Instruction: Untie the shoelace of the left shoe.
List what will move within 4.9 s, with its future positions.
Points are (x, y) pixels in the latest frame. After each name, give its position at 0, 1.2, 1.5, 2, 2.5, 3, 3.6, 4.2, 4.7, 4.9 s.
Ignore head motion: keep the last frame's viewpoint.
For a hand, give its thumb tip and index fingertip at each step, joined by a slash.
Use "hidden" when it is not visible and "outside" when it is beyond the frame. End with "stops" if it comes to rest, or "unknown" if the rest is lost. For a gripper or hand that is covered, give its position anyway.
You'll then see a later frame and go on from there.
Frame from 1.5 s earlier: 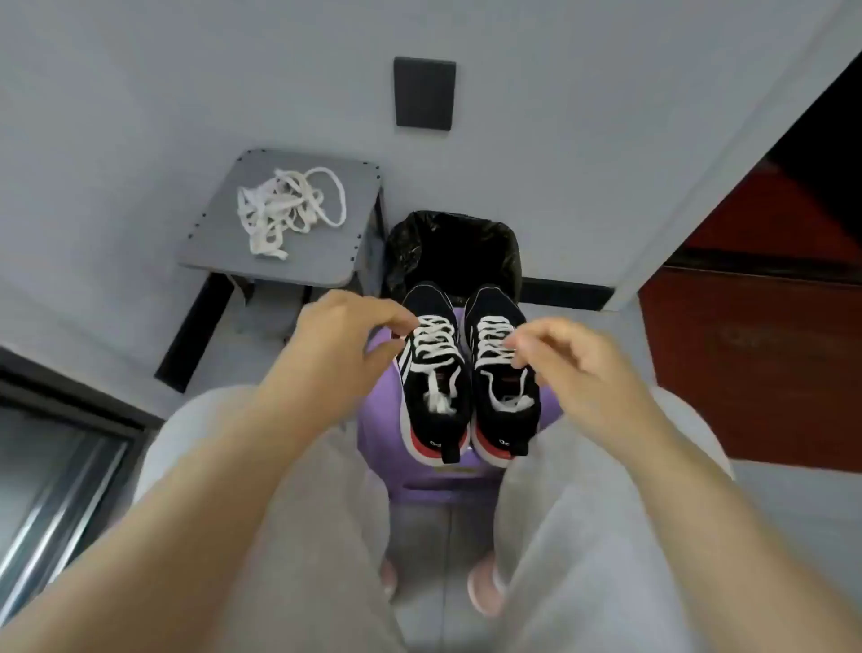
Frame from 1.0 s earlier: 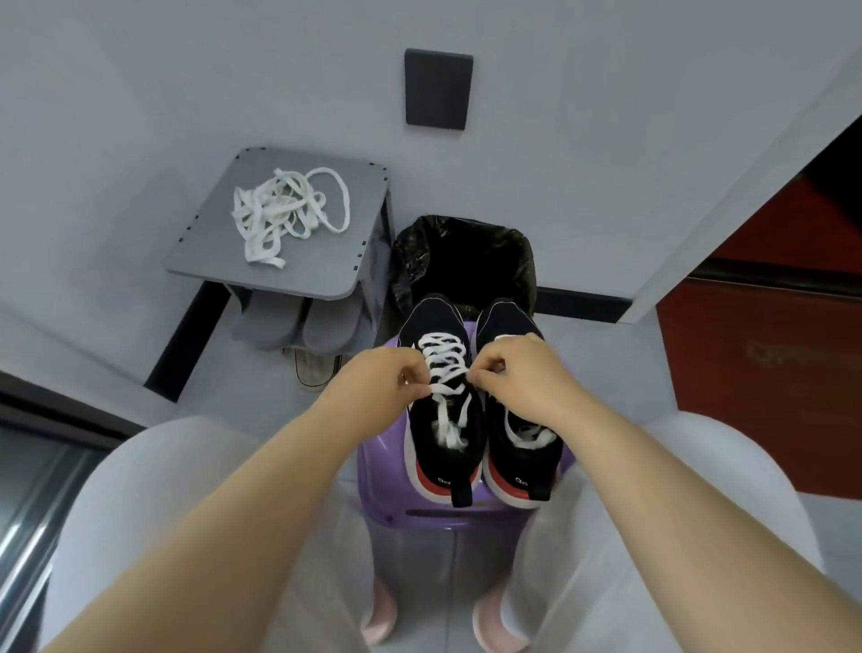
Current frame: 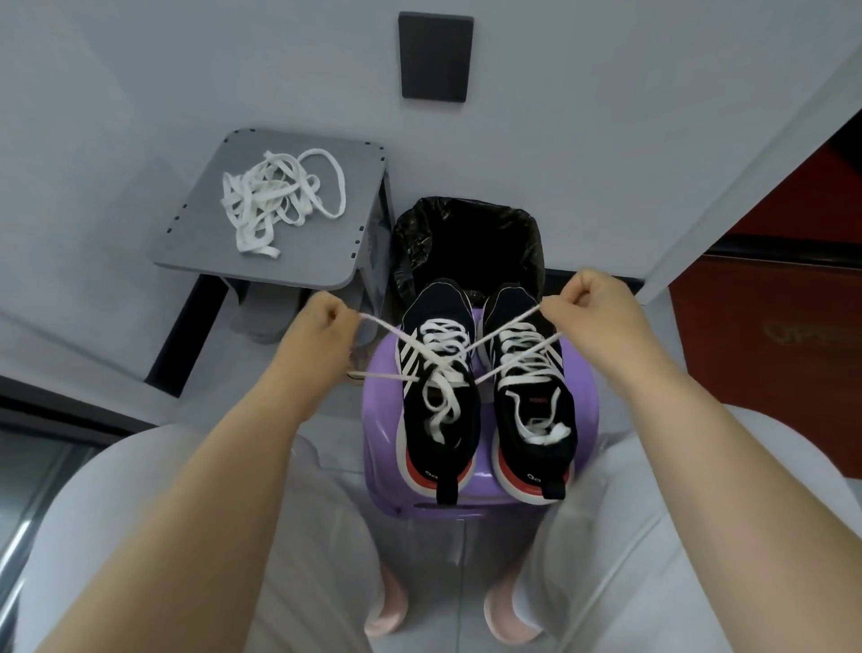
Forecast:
white shoelace: (443, 359) (457, 347) (448, 353) (444, 350) (438, 356) (440, 361) (442, 356) (443, 350) stops
left hand: (353, 317)/(353, 324) (431, 340)/(426, 330) (427, 380)/(415, 372) (414, 328)/(410, 333) (420, 355)/(421, 362) (423, 336)/(417, 349) (424, 362)/(398, 370) (397, 322)/(368, 327) (384, 301)/(393, 310) (325, 276)/(315, 273)
right hand: (546, 305)/(557, 305) (549, 254)/(549, 268) (488, 365)/(500, 367) (472, 326)/(464, 336) (440, 355)/(456, 363) (446, 344)/(454, 345) (481, 308)/(463, 324) (505, 324)/(522, 332) (466, 354)/(474, 364) (530, 254)/(530, 267)

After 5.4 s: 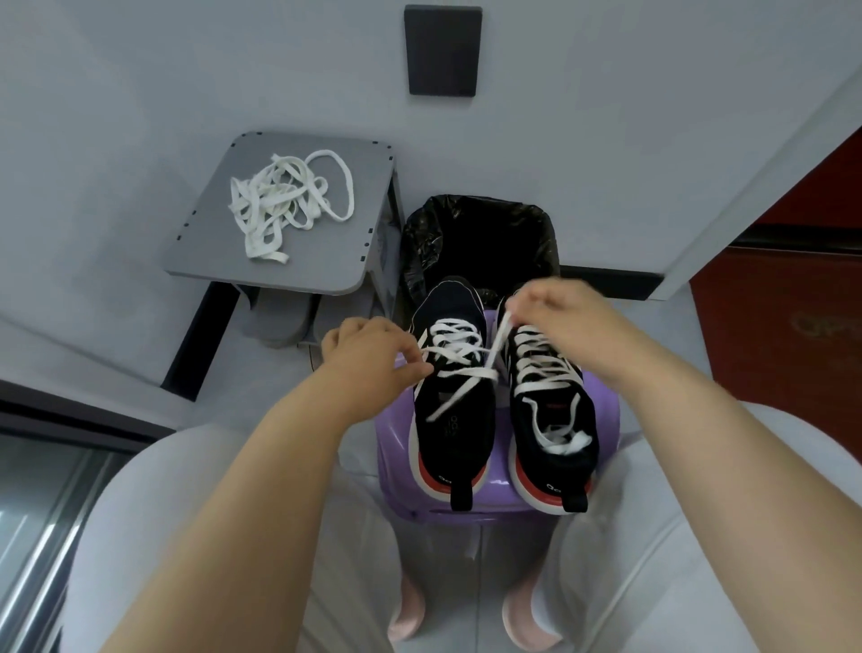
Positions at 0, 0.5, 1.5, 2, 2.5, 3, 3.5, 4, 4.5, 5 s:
white shoelace: (459, 351) (458, 349) (461, 353) (458, 356) (460, 342) (457, 339) (460, 341) (460, 336) (464, 338) (454, 327)
black sneaker with red heel: (453, 394) (453, 394) (453, 394) (453, 394) (453, 394) (453, 394) (453, 394) (453, 394) (453, 394) (459, 365)
left hand: (431, 359)/(420, 367) (442, 362)/(427, 366) (430, 332)/(428, 344) (444, 344)/(440, 353) (422, 337)/(417, 347) (397, 312)/(408, 322) (411, 333)/(402, 350) (375, 290)/(382, 311) (434, 326)/(438, 325) (354, 267)/(370, 271)
right hand: (499, 304)/(499, 327) (482, 345)/(492, 365) (475, 344)/(479, 355) (452, 348)/(469, 351) (482, 324)/(480, 325) (477, 343)/(482, 338) (480, 336)/(492, 349) (490, 342)/(494, 324) (485, 345)/(485, 348) (497, 324)/(496, 332)

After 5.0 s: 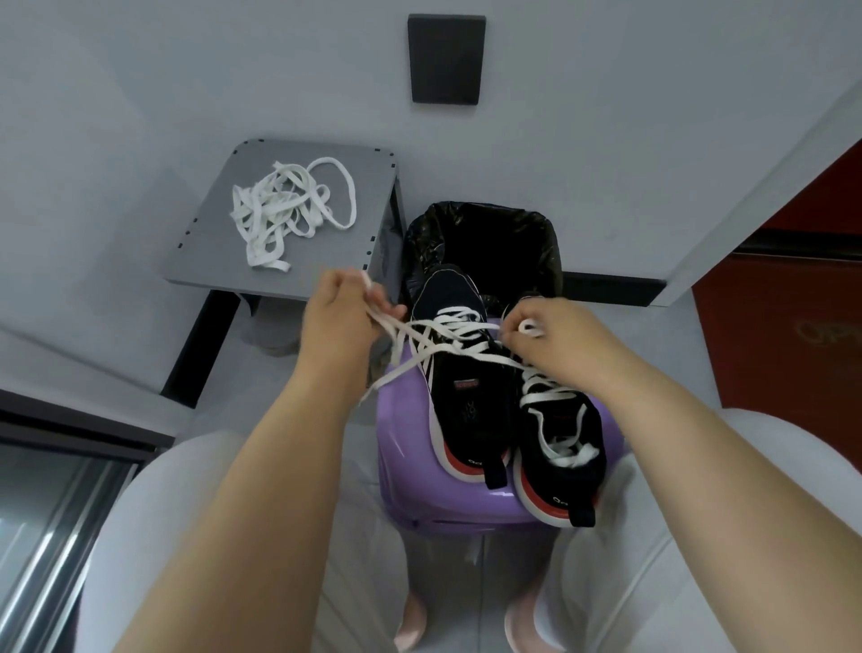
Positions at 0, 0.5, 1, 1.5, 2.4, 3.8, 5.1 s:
left hand: (356, 278)/(372, 282) (436, 338)/(430, 354) (300, 272)/(306, 272) (456, 351)/(438, 329) (445, 332)/(443, 335) (385, 337)/(382, 339) (374, 277)/(361, 244)
right hand: (500, 335)/(499, 343) (532, 274)/(547, 296) (511, 307)/(514, 317) (490, 345)/(501, 358) (495, 369)/(499, 367) (503, 325)/(509, 321) (490, 317)/(482, 314)

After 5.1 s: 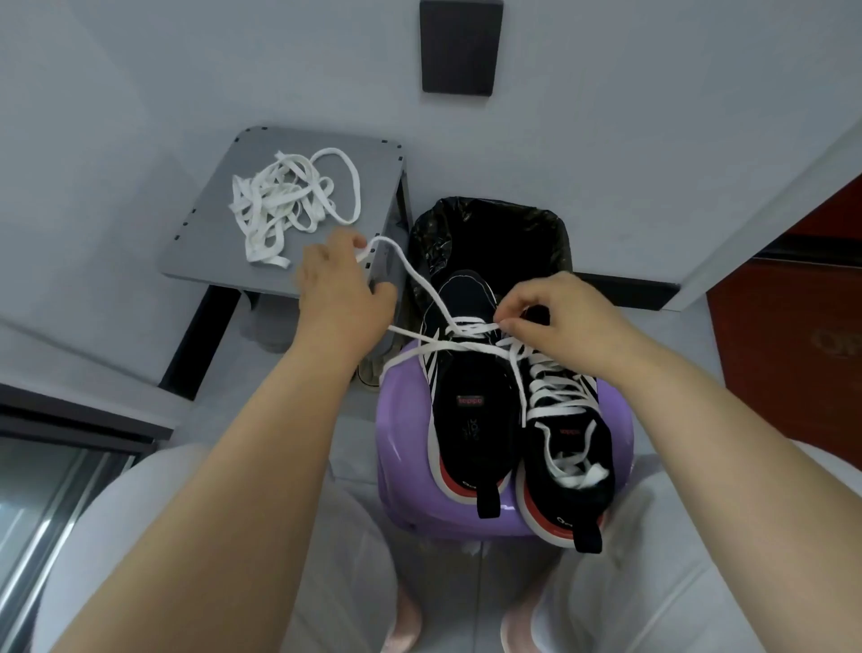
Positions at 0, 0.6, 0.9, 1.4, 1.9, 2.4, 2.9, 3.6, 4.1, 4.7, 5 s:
left hand: (377, 278)/(364, 243) (434, 310)/(443, 312) (452, 339)/(448, 335) (320, 220)/(332, 213) (444, 331)/(433, 337) (433, 285)/(437, 298) (448, 319)/(450, 313) (446, 317)/(448, 324) (464, 331)/(455, 328) (449, 304)/(453, 307) (462, 315)/(453, 315)
right hand: (498, 324)/(489, 321) (528, 315)/(513, 310) (498, 349)/(504, 357) (609, 215)/(610, 227) (527, 280)/(526, 301) (502, 323)/(516, 335) (522, 279)/(526, 294) (485, 309)/(509, 336) (484, 312)/(485, 335) (471, 320)/(479, 326) (485, 321)/(484, 330)

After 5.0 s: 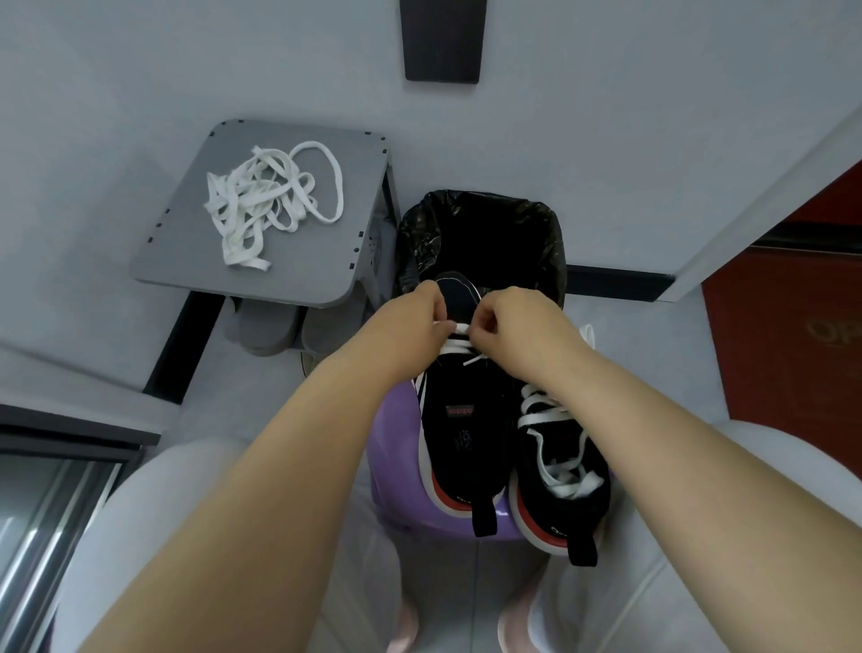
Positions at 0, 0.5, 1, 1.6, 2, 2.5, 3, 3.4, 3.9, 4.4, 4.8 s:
left hand: (450, 317)/(441, 317) (425, 340)/(437, 332) (433, 328)/(432, 333) (428, 328)/(409, 344) (408, 270)/(419, 285) (428, 325)/(409, 335) (393, 271)/(403, 278) (377, 291)/(368, 263) (444, 318)/(440, 320) (381, 244)/(397, 251) (315, 207)/(332, 186)
right hand: (475, 323)/(474, 332) (463, 336)/(468, 342) (470, 338)/(475, 341) (492, 334)/(480, 325) (488, 327)/(493, 327) (497, 331)/(484, 334) (489, 328)/(506, 333) (511, 309)/(513, 306) (492, 332)/(496, 338) (518, 305)/(514, 276) (496, 329)/(496, 333)

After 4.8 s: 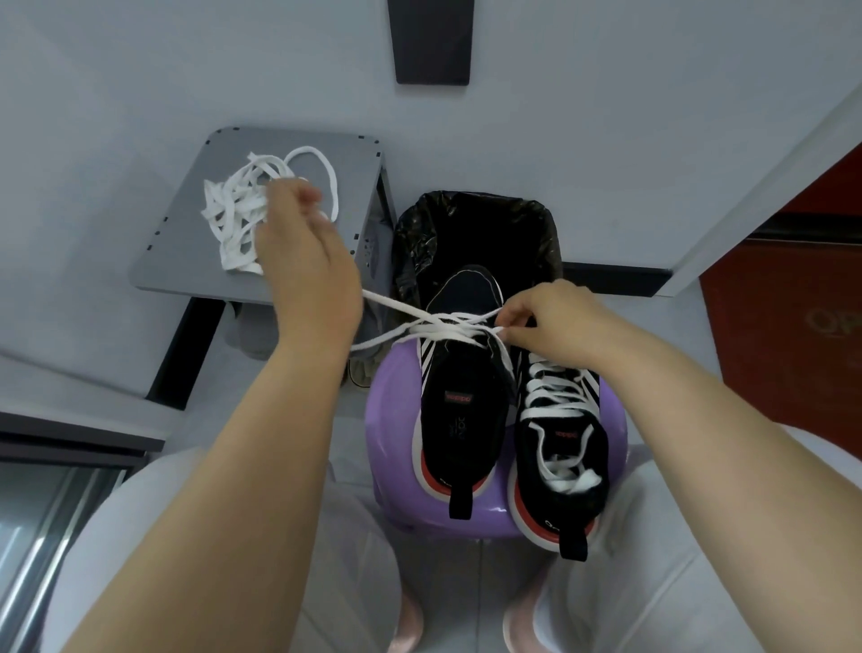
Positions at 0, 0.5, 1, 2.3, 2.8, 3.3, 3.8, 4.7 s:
white shoelace: (453, 324) (470, 327) (455, 327) (483, 319) (501, 310) (485, 317) (485, 315) (468, 333)
left hand: (309, 211)/(324, 190) (445, 316)/(446, 318) (397, 256)/(411, 262) (464, 335)/(451, 304) (450, 333)/(454, 303) (452, 333)/(442, 309) (454, 335)/(450, 287) (468, 343)/(460, 288)
right hand: (492, 327)/(492, 331) (511, 275)/(521, 295) (488, 319)/(499, 325) (507, 276)/(520, 285) (531, 240)/(532, 251) (499, 326)/(515, 332) (495, 319)/(507, 321) (464, 305)/(461, 301)

